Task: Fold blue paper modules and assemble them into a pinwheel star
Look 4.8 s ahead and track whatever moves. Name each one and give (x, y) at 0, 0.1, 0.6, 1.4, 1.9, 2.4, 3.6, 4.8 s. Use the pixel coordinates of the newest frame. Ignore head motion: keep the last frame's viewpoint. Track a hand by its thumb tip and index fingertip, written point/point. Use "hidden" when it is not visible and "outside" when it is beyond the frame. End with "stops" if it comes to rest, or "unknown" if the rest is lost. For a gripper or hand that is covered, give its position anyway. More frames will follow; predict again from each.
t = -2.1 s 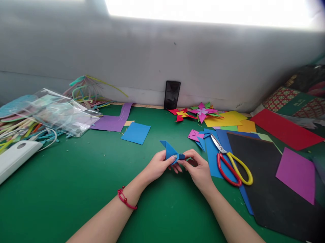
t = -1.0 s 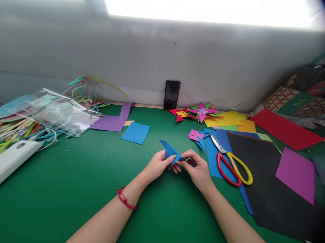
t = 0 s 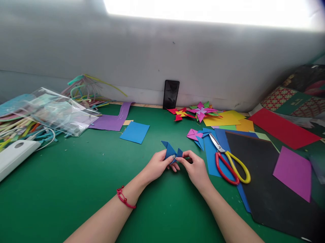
left hand: (176, 155)/(177, 160) (177, 155)/(178, 160) (176, 155)/(178, 159) (177, 158)/(179, 160) (177, 157)/(180, 160) (177, 159)/(181, 161) (178, 159)/(180, 159) (180, 161)/(184, 164)
right hand: (178, 157)/(181, 160) (178, 157)/(181, 159) (179, 156)/(182, 158) (179, 156)/(183, 158) (181, 155)/(183, 164) (180, 155)/(185, 166) (181, 156)/(185, 165) (180, 157)/(184, 168)

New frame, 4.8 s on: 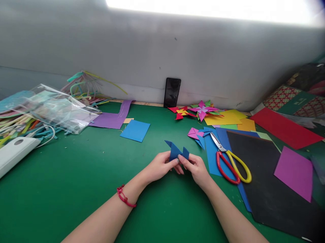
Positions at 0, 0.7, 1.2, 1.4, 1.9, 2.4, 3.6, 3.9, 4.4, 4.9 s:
left hand: (181, 159)/(185, 162) (179, 159)/(179, 175) (179, 159)/(179, 177) (183, 165)/(182, 174) (178, 156)/(182, 173) (180, 159)/(185, 170) (181, 165)/(182, 172) (180, 164)/(182, 172) (182, 166)/(183, 171) (182, 162)/(183, 168)
right hand: (181, 156)/(184, 167) (181, 157)/(184, 169) (180, 157)/(184, 169) (181, 155)/(186, 168) (182, 155)/(187, 168) (186, 153)/(197, 166) (185, 152)/(185, 161) stops

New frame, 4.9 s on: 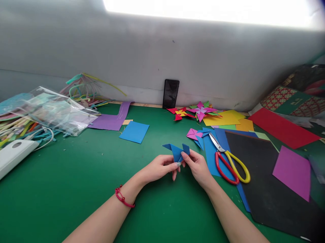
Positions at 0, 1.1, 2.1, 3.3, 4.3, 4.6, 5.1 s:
right hand: (183, 154)/(182, 161) (182, 153)/(180, 160) (181, 155)/(183, 168) (185, 153)/(184, 170) (184, 153)/(180, 166) stops

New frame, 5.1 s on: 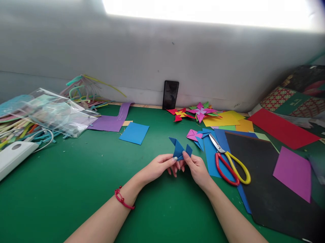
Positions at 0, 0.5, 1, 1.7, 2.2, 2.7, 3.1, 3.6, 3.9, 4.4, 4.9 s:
folded blue origami module: (180, 150) (178, 150) (174, 155) (175, 154) (176, 153) (176, 153) (175, 153) stops
left hand: (177, 159)/(180, 169) (178, 160)/(178, 171) (180, 164)/(180, 174) (181, 164)/(184, 174) (179, 162)/(182, 174) (180, 162)/(182, 174) (180, 162)/(183, 176) (179, 165)/(181, 177) (180, 164)/(181, 175) (178, 160)/(178, 171) (179, 161)/(179, 174)

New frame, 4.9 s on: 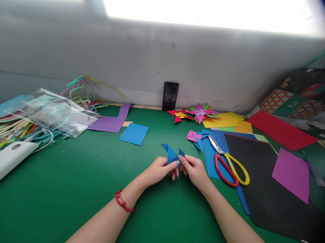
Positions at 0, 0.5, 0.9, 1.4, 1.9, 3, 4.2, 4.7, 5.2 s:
folded blue origami module: (173, 155) (173, 156) (173, 156) (177, 153) (179, 152) (181, 157) (176, 174) (175, 175) (175, 176)
left hand: (179, 162)/(179, 175) (178, 164)/(179, 179) (178, 164)/(179, 175) (179, 163)/(182, 172) (179, 160)/(183, 170) (173, 154)/(171, 161) (177, 162)/(176, 168) stops
right hand: (180, 157)/(183, 171) (180, 158)/(183, 170) (179, 158)/(181, 169) (183, 154)/(184, 165) (184, 153)/(184, 163) (181, 159)/(180, 148) (181, 158)/(181, 167) (180, 160)/(178, 165) (180, 161)/(179, 167)

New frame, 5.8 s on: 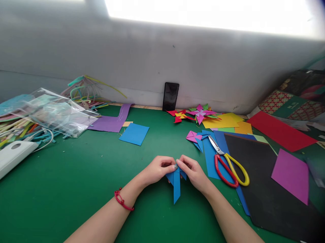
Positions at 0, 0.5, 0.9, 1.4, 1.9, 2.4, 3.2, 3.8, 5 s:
folded blue origami module: (176, 178) (175, 173) (172, 157) (173, 157) (172, 159) (172, 156) (176, 154) stops
left hand: (178, 166)/(177, 172) (176, 160)/(174, 166) (169, 148)/(169, 155) (173, 153)/(172, 156) (173, 153)/(172, 158) (174, 154)/(174, 159) (176, 155)/(178, 159) (178, 160)/(180, 159) (180, 164)/(182, 160)
right hand: (179, 161)/(182, 170) (182, 157)/(178, 157) (181, 162)/(173, 160) (183, 160)/(176, 160) (180, 163)/(174, 161) (180, 162)/(176, 162) (181, 158)/(183, 160) (180, 156)/(179, 155) (181, 155)/(186, 154)

